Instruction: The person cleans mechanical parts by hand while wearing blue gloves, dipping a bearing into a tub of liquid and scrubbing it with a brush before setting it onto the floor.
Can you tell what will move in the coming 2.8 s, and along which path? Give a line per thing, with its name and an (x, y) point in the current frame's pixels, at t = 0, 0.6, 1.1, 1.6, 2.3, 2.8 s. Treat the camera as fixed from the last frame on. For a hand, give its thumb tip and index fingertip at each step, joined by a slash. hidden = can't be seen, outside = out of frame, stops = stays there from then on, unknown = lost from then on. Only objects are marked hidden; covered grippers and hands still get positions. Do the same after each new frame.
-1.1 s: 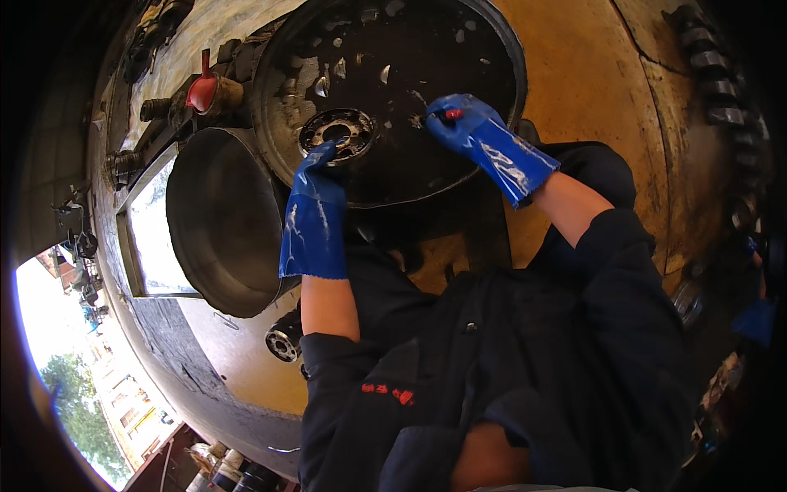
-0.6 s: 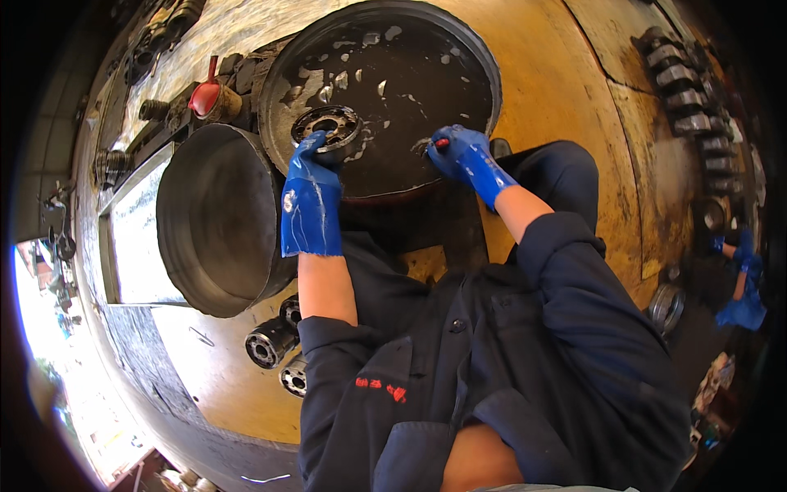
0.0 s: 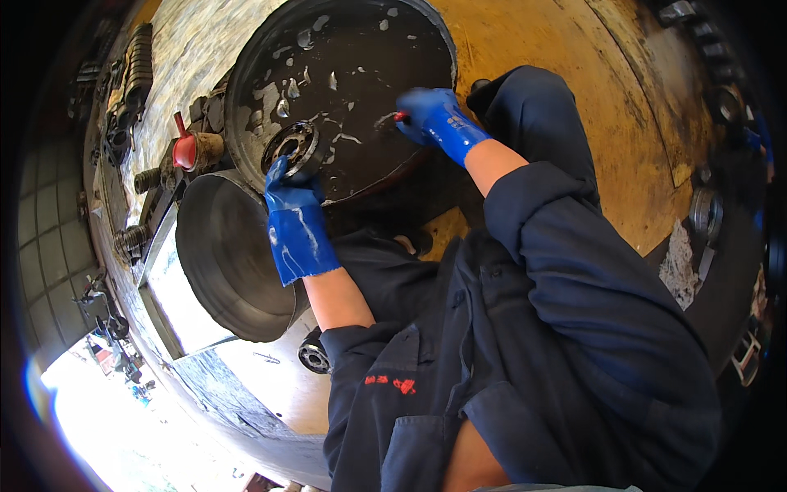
red-handled brush: (397, 118) (398, 118) (410, 115) (422, 105) stops
left hand: (283, 159)/(288, 142) (276, 159)/(282, 142) (291, 159)/(288, 151) (296, 151)/(284, 141) stops

